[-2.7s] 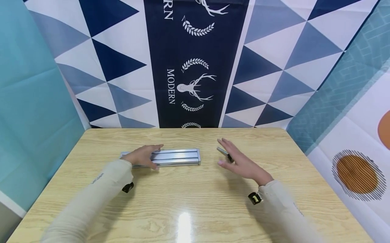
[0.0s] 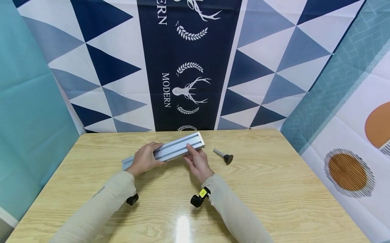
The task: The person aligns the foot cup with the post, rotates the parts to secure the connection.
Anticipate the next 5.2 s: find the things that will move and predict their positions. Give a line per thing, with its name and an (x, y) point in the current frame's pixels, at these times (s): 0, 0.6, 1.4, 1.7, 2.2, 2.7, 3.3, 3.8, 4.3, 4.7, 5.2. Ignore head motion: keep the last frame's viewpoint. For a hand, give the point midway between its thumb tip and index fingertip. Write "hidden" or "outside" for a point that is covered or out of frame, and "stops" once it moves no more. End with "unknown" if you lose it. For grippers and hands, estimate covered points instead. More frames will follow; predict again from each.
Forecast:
silver aluminum profile post: (165, 152) (166, 151) (174, 143) (177, 140) (179, 139) (181, 143) stops
left hand: (171, 153) (172, 148) (176, 145) (180, 145) (186, 147) (188, 152) (188, 152) (188, 146) (188, 129) stops
right hand: (195, 143) (197, 136) (196, 118) (193, 114) (190, 114) (190, 121) (191, 122) (208, 123) (236, 139) (237, 152) (234, 156)

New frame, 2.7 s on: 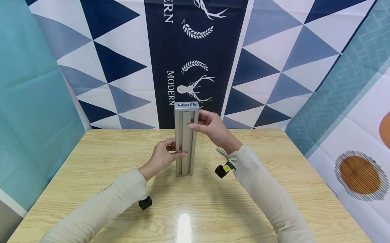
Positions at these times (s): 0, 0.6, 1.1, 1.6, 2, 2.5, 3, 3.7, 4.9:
black foot cup with threaded stem: (224, 154) (224, 154) (224, 154) (224, 154) (224, 154) (226, 156) (227, 156) (231, 148) (217, 95)
left hand: (192, 150) (192, 150) (192, 144) (193, 127) stops
right hand: (195, 120) (195, 121) (212, 122) (240, 138) (241, 151) (237, 155) (235, 159) (242, 147) (236, 93)

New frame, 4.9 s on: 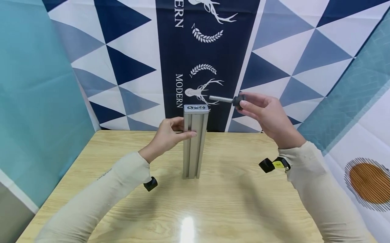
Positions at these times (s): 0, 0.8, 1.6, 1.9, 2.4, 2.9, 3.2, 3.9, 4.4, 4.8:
black foot cup with threaded stem: (230, 101) (214, 94) (200, 88) stops
right hand: (245, 97) (226, 84) (205, 78) (199, 77) (200, 78) (200, 76) (200, 76) (203, 80) (197, 75) (199, 78)

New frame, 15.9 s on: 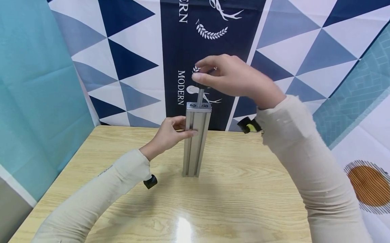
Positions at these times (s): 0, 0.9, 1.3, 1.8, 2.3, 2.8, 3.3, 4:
right hand: (202, 74) (200, 75) (205, 83) (201, 77) (205, 79) (204, 77) (206, 80) (202, 77)

